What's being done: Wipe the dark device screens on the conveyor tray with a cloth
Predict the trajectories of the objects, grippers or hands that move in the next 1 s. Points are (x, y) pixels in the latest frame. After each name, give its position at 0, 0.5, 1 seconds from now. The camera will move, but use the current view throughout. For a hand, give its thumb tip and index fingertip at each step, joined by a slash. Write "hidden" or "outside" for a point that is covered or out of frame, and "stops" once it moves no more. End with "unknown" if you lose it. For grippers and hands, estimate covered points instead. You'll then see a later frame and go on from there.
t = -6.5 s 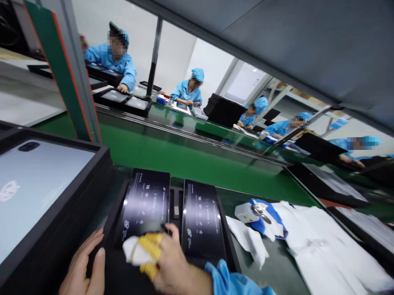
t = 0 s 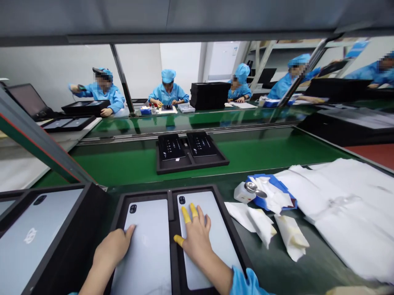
silver-backed tablet: hidden (145, 241) (149, 211)
silver-backed tablet: (206, 238) (234, 232) (224, 216)
right hand: (181, 237)/(182, 209) (234, 215)/(232, 191) (228, 199)/(222, 198)

